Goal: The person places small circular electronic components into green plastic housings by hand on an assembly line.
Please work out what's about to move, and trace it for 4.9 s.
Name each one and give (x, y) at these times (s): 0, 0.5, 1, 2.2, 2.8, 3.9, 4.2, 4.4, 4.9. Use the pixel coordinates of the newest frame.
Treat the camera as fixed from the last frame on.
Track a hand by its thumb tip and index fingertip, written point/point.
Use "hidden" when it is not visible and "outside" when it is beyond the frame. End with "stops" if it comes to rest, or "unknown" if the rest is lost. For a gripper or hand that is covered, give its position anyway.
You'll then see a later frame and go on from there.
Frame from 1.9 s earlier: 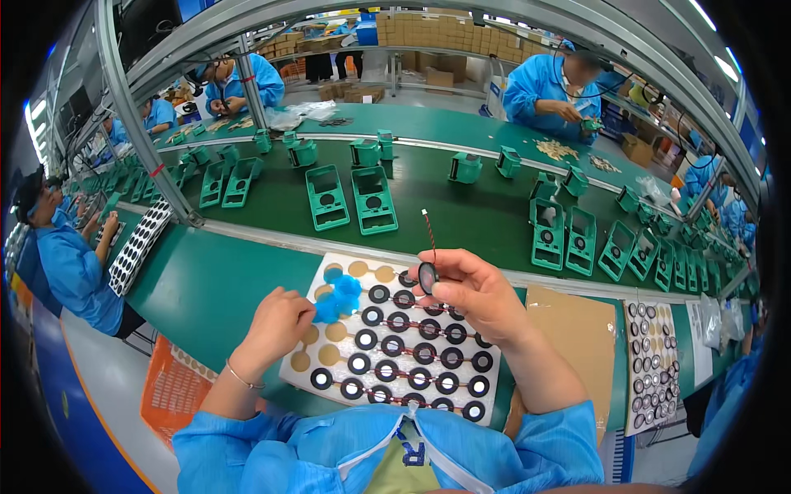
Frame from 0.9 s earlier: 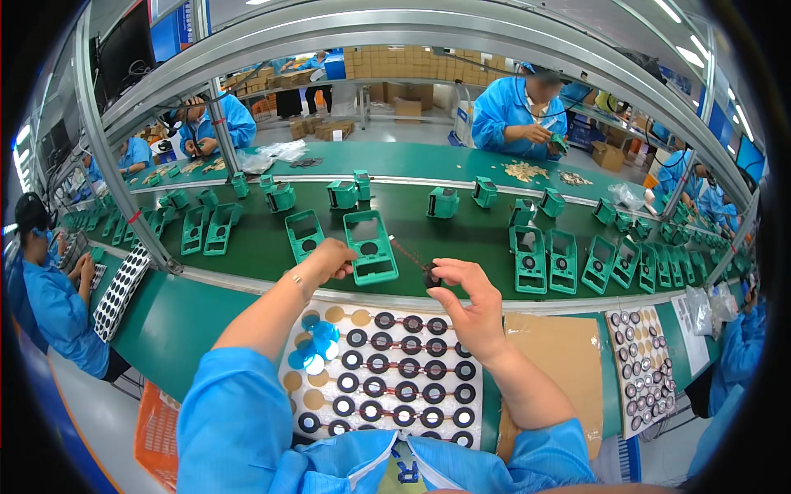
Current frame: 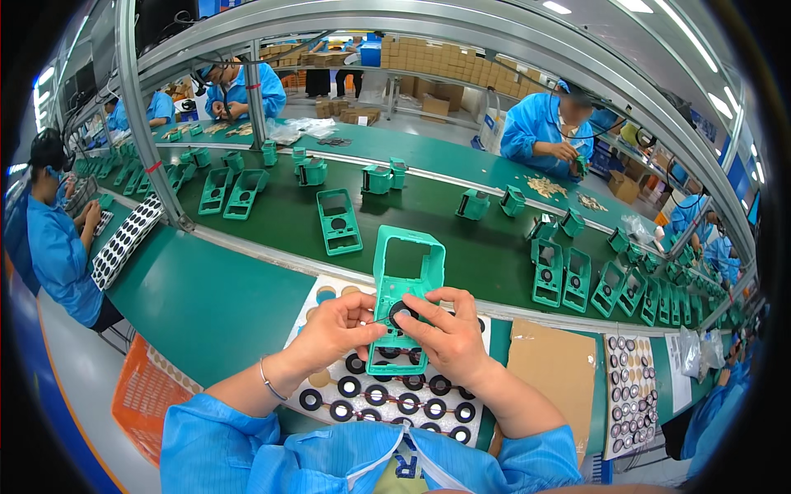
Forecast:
green plastic housing: (404, 300) (393, 291) (421, 278) (488, 269) stops
round black wired speaker: (402, 314) (396, 306) (419, 285) (486, 272) stops
round black wired speaker: (310, 400) (310, 400) (310, 400) (310, 400) (291, 373) (382, 335) (382, 338) (380, 340) (409, 299)
left hand: (384, 328)/(386, 312) (381, 326)/(381, 308) (372, 328)/(372, 293) (302, 397)/(305, 392) (288, 371)/(290, 367) (355, 341)/(359, 336) (356, 340)/(362, 338) (357, 341)/(361, 341) (301, 330)/(297, 331)
right hand: (414, 331)/(403, 317) (421, 310)/(441, 284) (416, 283)/(415, 277) (505, 284)/(512, 285) (482, 353)/(497, 349) (376, 352)/(371, 319) (375, 357)/(368, 325) (374, 356)/(366, 326) (403, 316)/(404, 283)

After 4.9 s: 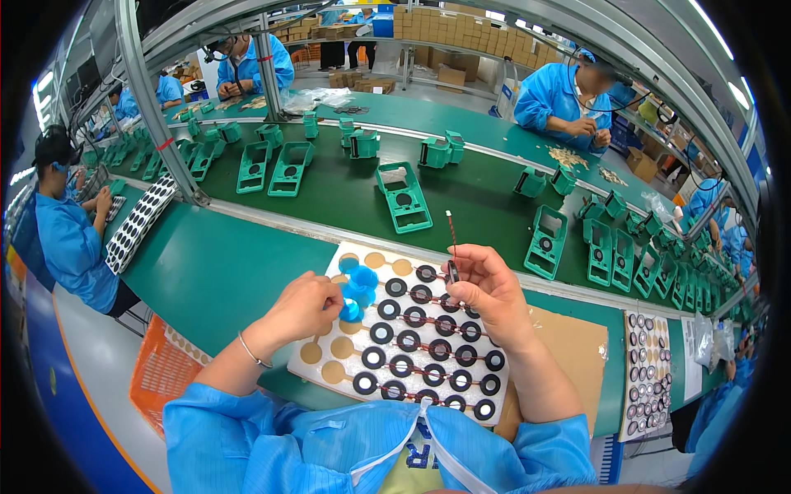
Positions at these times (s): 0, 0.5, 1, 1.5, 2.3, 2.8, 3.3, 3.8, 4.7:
green plastic housing: (403, 196) (403, 196) (415, 199) (447, 261) (413, 255) (431, 257) (433, 198) (435, 206) (435, 206)
round black wired speaker: (452, 272) (466, 245) (481, 244) (443, 268) (414, 270) (429, 281) (431, 199) (434, 209) (434, 209)
left hand: (337, 307)/(333, 308) (361, 252)/(359, 244) (398, 203)/(398, 207) (413, 273)/(414, 270) (399, 289)/(402, 274) (406, 307)/(409, 283) (410, 196)/(407, 198) (399, 195)/(397, 186) (425, 277)/(429, 274)
right hand: (453, 290)/(452, 255) (468, 261)/(462, 229) (467, 257)/(468, 239) (443, 291)/(443, 270) (426, 306)/(420, 281) (432, 288)/(429, 268) (483, 239)/(490, 230) (466, 272)/(471, 269) (453, 273)/(458, 268)

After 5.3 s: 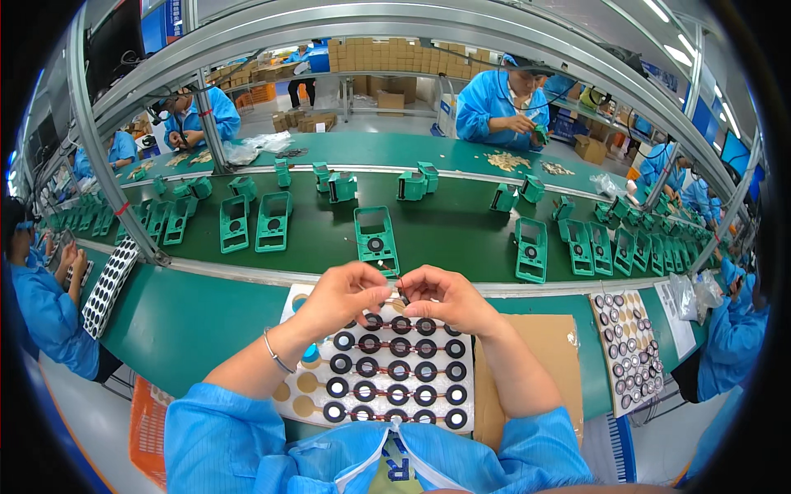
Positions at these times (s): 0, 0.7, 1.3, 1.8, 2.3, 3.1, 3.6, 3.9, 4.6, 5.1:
green plastic housing: (273, 222) (273, 222) (273, 222) (273, 222) (273, 222) (273, 222) (289, 223) (301, 223) (325, 282) (320, 280)
round black wired speaker: (403, 295) (388, 304) (382, 303) (380, 306) (366, 309) (374, 283) (387, 267) (390, 258) (338, 299) (329, 295)
left hand: (386, 288)/(385, 287) (376, 302)/(379, 306) (370, 309)/(374, 307) (366, 313)/(370, 310) (359, 310)/(361, 311) (286, 302)/(283, 303) (285, 233)/(279, 239) (299, 232)/(295, 234) (332, 325)/(334, 308) (325, 323)/(325, 306)
right hand: (405, 314)/(398, 288) (391, 318)/(384, 296) (388, 322)/(380, 294) (382, 323)/(378, 295) (372, 322)/(368, 297) (392, 282)/(373, 268) (396, 274)/(391, 260) (400, 270)/(397, 254) (359, 318)/(344, 301) (355, 316)/(336, 297)

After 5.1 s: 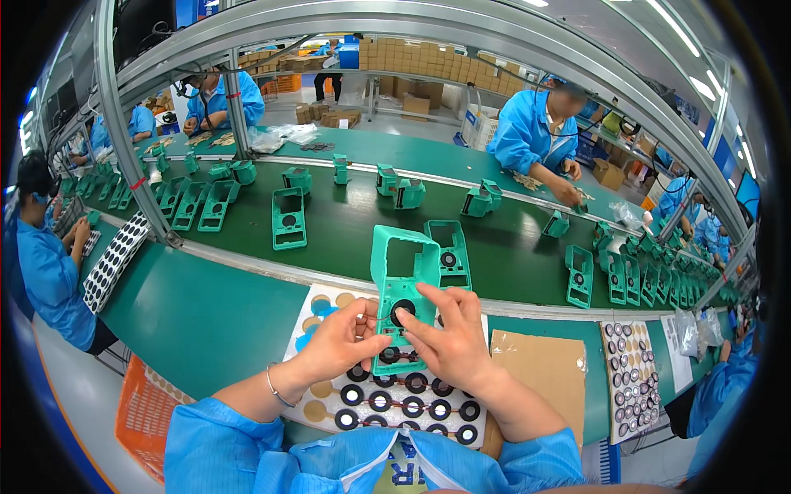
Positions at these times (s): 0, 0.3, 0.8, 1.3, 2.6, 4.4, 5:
green plastic housing: (404, 299) (412, 292) (413, 277) (369, 238) stops
round black wired speaker: (403, 312) (409, 315) (409, 283) (371, 242) stops
round black wired speaker: (382, 329) (382, 329) (382, 329) (382, 329) (373, 309) (380, 287) (416, 263)
left hand: (389, 339)/(387, 321) (392, 349)/(388, 322) (391, 298)/(390, 289) (351, 260)/(346, 251) (352, 291)/(357, 295) (292, 299)/(288, 301) (289, 225)/(281, 228)
right hand: (418, 333)/(405, 313) (428, 313)/(427, 297) (420, 291)/(421, 280) (428, 290)/(441, 265) (395, 299)/(378, 307) (390, 286)/(381, 270) (433, 261)/(422, 250)

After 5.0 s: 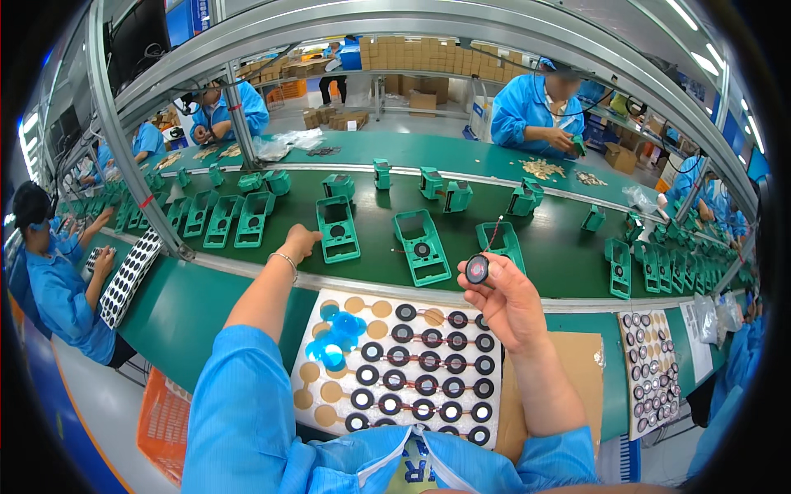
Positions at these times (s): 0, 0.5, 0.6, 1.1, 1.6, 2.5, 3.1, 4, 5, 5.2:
green plastic housing: (337, 228) (389, 264) (408, 296) (403, 308) (396, 304) (395, 302) (349, 237) stops
round black wired speaker: (477, 269) (441, 290) (407, 301) (404, 317) (400, 317) (400, 324) (350, 239) stops
round black wired speaker: (405, 312) (405, 312) (405, 312) (405, 312) (405, 312) (405, 312) (405, 312) (389, 299) (373, 316) (367, 319)
left hand: (321, 233)/(312, 236) (367, 277)/(367, 274) (384, 308)/(383, 300) (385, 335)/(380, 312) (383, 342)/(373, 315) (383, 355)/(373, 329) (341, 234)/(335, 230) (372, 285)/(376, 285) (349, 321)/(356, 323) (348, 322)/(353, 327)
right hand: (496, 266)/(481, 255) (443, 307)/(446, 285) (424, 323)/(423, 303) (410, 337)/(403, 316) (403, 337)/(394, 314) (398, 323)/(397, 300) (421, 279)/(429, 258) (412, 285)/(407, 283) (362, 336)/(365, 303) (357, 341)/(359, 308)

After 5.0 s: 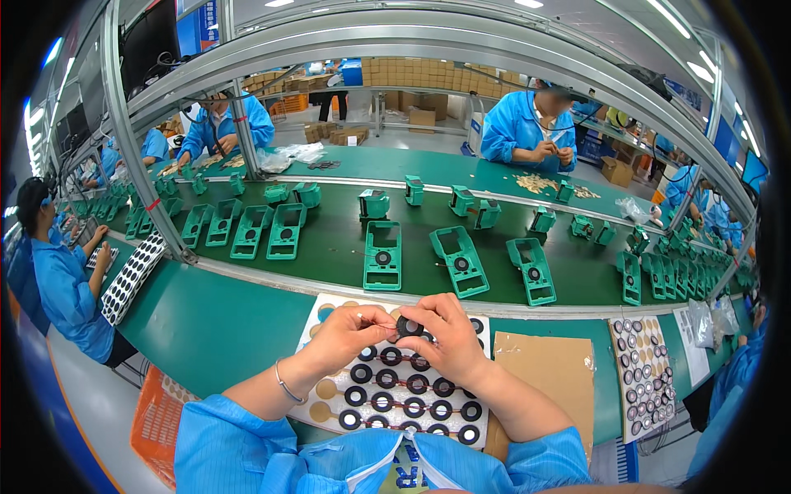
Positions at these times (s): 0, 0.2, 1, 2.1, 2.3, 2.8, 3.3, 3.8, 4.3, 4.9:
round black wired speaker: (409, 325) (403, 328) (390, 332) (380, 339) (376, 331) (374, 331) (374, 320) (377, 315) (374, 313) (381, 298)
round blue protective film: hidden hidden hidden (381, 345) (378, 342) (369, 336) (362, 330) (313, 319) hidden hidden
left hand: (389, 330)/(396, 331) (390, 331)/(393, 336) (379, 335)/(383, 339) (362, 334)/(368, 336) (355, 330)/(365, 326) (358, 334)/(362, 338) (349, 333)/(350, 337) (306, 329)/(301, 328) (289, 250)/(282, 249) (302, 241)/(284, 230)
right hand: (403, 344)/(407, 312) (398, 349)/(399, 318) (389, 347)/(388, 317) (396, 335)/(371, 338) (379, 345)/(374, 319) (370, 350)/(368, 318) (378, 324)/(369, 308) (399, 303)/(369, 295) (391, 312)/(366, 297) (397, 299)/(380, 292)

